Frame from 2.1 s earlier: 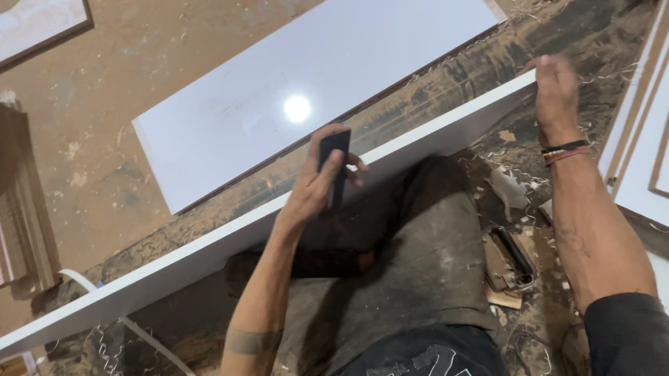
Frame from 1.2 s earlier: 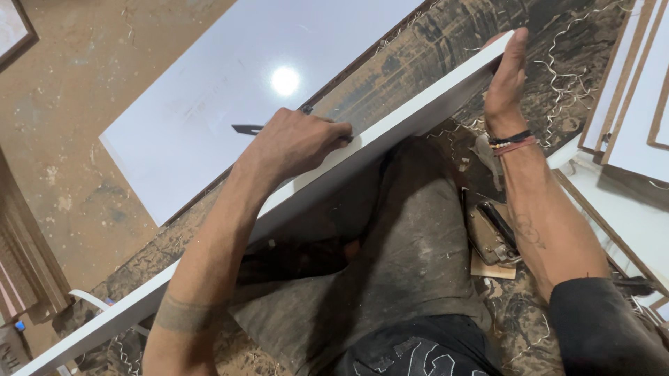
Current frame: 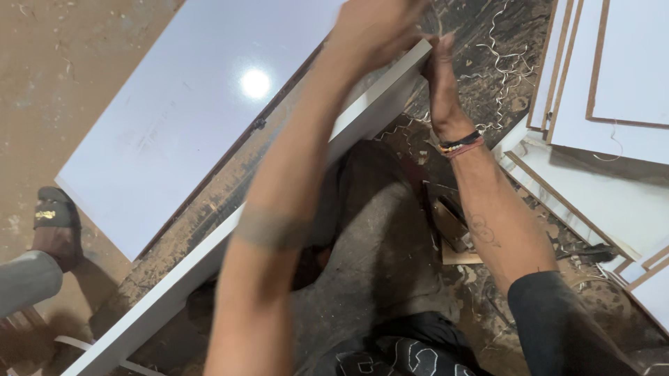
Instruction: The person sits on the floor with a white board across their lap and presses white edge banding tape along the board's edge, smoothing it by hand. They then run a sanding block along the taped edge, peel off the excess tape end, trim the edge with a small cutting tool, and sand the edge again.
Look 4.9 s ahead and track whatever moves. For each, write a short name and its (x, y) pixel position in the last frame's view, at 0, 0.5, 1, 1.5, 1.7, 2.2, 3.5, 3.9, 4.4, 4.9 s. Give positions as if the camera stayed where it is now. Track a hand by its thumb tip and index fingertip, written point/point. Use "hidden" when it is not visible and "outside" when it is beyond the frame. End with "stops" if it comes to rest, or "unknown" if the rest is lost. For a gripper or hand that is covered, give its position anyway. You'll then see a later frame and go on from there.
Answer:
long white edge-banded board: (232, 238) (234, 232) (236, 232) (235, 234) (232, 233) (222, 248) (261, 204) (237, 232) (274, 191) (310, 143)
slotted metal plane blade: hidden (231, 176) (288, 108) (351, 34) (346, 42) (215, 153) (351, 1) (188, 159) (267, 86) (318, 13)
right hand: (448, 47)/(411, 41) (318, 104)/(315, 58) (315, 81)/(303, 83) (327, 118)/(321, 124) (324, 118)/(320, 125) (215, 211)/(217, 221) (337, 84)/(337, 95) (208, 211)/(208, 220) (274, 144)/(269, 158) (328, 90)/(317, 105)

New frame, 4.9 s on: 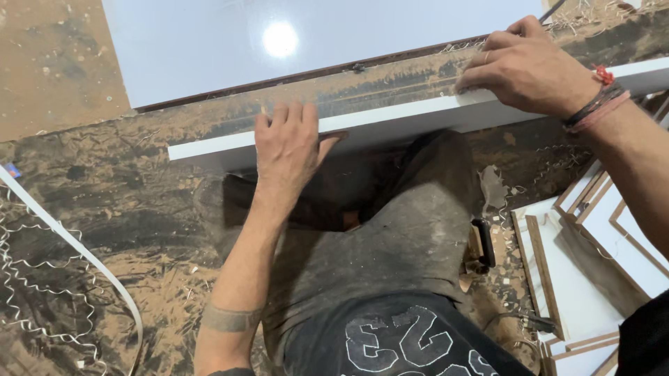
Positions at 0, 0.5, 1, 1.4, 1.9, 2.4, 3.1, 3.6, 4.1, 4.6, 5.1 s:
long white edge-banded board: (470, 110) (480, 111) (440, 122) (428, 122) (465, 117) (420, 126) (477, 116) (457, 116) (465, 116) (436, 121) (448, 121)
slotted metal plane blade: (546, 17) (397, 42) (340, 59) (265, 59) (393, 252) (403, 259) stops
reddish-brown sanding block: hidden hidden hidden hidden hidden hidden (545, 147) (517, 104) (414, 141) (235, 171) (249, 173)
left hand: (344, 138)/(309, 119) (317, 145)/(283, 114) (246, 161)/(194, 143) (229, 166)/(173, 139) (259, 162)/(250, 135) (311, 140)/(296, 130) (285, 153)/(275, 134) (212, 163)/(192, 147) (220, 166)/(205, 158) (211, 165)/(202, 154) (211, 169)/(198, 156)
right hand: (487, 81)/(464, 87) (362, 103)/(346, 112) (291, 117)/(282, 124) (206, 92)/(201, 104) (389, 239)/(388, 229) (479, 183)/(480, 172) (564, 134)/(553, 128) (489, 105)/(475, 82) (402, 149)/(378, 120) (255, 171)/(227, 147) (259, 173)/(244, 150)

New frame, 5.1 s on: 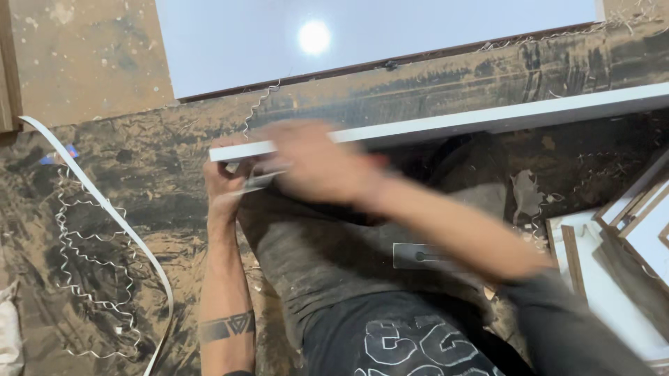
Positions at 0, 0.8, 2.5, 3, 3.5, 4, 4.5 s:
long white edge-banded board: (491, 119) (500, 115) (504, 108) (487, 111) (467, 115) (467, 108) (462, 107)
reddish-brown sanding block: (287, 162) (209, 139) (622, 87) outside outside outside outside
left hand: (249, 158)/(238, 145) (244, 148)/(220, 133) (258, 152)/(249, 139) (244, 152)/(235, 142) (238, 154)/(229, 144) stops
right hand: (298, 162)/(284, 139) (238, 174)/(205, 144) (570, 103)/(601, 59) (637, 83)/outside (660, 77)/outside (634, 84)/outside (645, 85)/(660, 53)

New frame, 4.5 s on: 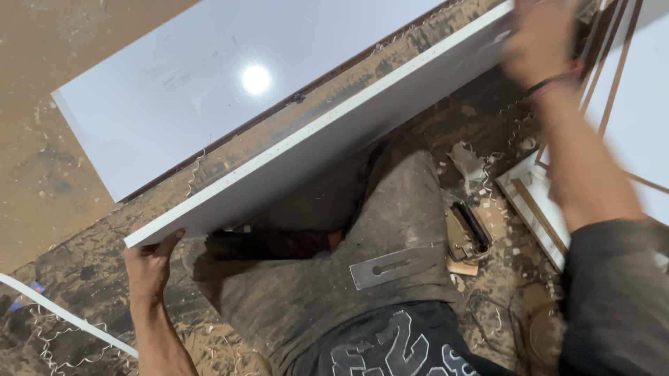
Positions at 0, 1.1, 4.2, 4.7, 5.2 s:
long white edge-banded board: (371, 113) (278, 176) (299, 166) (311, 162) (304, 165)
reddish-brown sanding block: (523, 23) (312, 133) hidden (579, 23) (542, 38)
left hand: (181, 235)/(168, 230) (13, 289)/outside (182, 190)/(182, 206) (184, 194)/(186, 213) (192, 197)/(192, 212)
right hand: (507, 39)/(506, 9) (289, 165)/(272, 140) unknown

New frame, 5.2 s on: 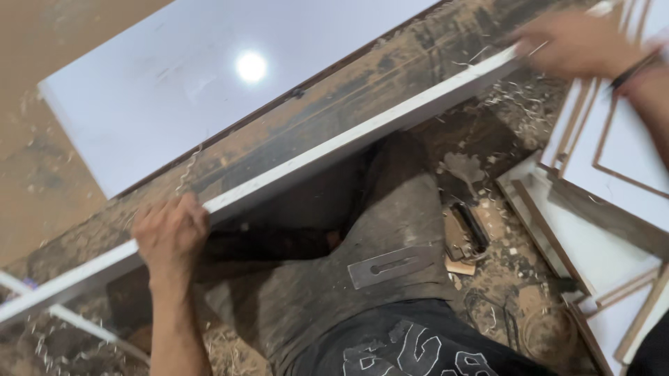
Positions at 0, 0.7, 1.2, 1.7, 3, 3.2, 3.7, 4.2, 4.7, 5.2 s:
long white edge-banded board: (303, 167) (276, 181) (305, 170) (306, 168) (309, 160) (310, 163) (311, 167) (291, 164) (290, 172) (278, 179)
reddish-brown sanding block: (546, 44) (337, 157) (610, 21) (449, 91) (576, 15) (504, 73) (543, 49) (499, 43) (449, 138) hidden
left hand: (190, 200)/(190, 214) (200, 192)/(199, 207) (193, 207)/(194, 216) (188, 201)/(186, 222) (189, 197)/(185, 215) (186, 200)/(186, 217) (190, 205)/(188, 223) (190, 190)/(188, 207) (223, 204)/(208, 197) (82, 288)/(60, 290)
right hand: (498, 68)/(486, 51) (326, 166)/(314, 135) (558, 44)/(549, 28) (437, 99)/(425, 83) (557, 4)/(559, 4) (516, 70)/(500, 48) (527, 57)/(509, 34) (482, 51)/(491, 10) (482, 117)/(455, 116) (362, 128)/(347, 112)

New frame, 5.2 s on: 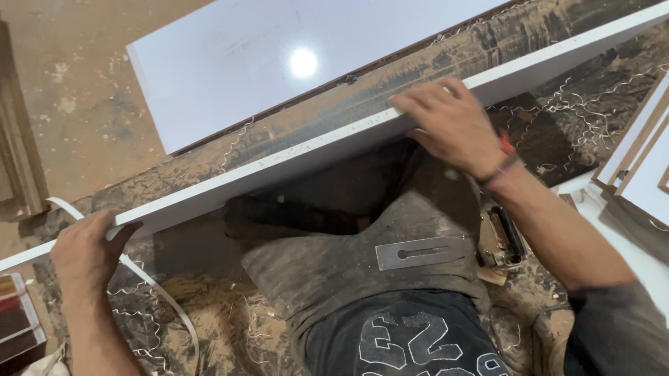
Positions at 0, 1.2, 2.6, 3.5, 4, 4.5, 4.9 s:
long white edge-banded board: (324, 154) (365, 190) (651, 123) (622, 177) hidden hidden hidden
glossy white laminated panel: (319, 47) (319, 47) (319, 47) (319, 47) (319, 47) (291, 18) (295, 18)
left hand: (138, 225)/(121, 222) (114, 284)/(113, 299) (499, 275)/(494, 251) (290, 170)/(288, 169) (247, 104)/(258, 108) (257, 87)/(258, 99) (255, 98)/(261, 106)
right hand: (416, 113)/(403, 94) (544, 188)/(574, 179) (556, 288)/(546, 267) (657, 205)/(632, 202) (447, 173)/(446, 167) (449, 173)/(447, 170) (439, 170)/(437, 168)

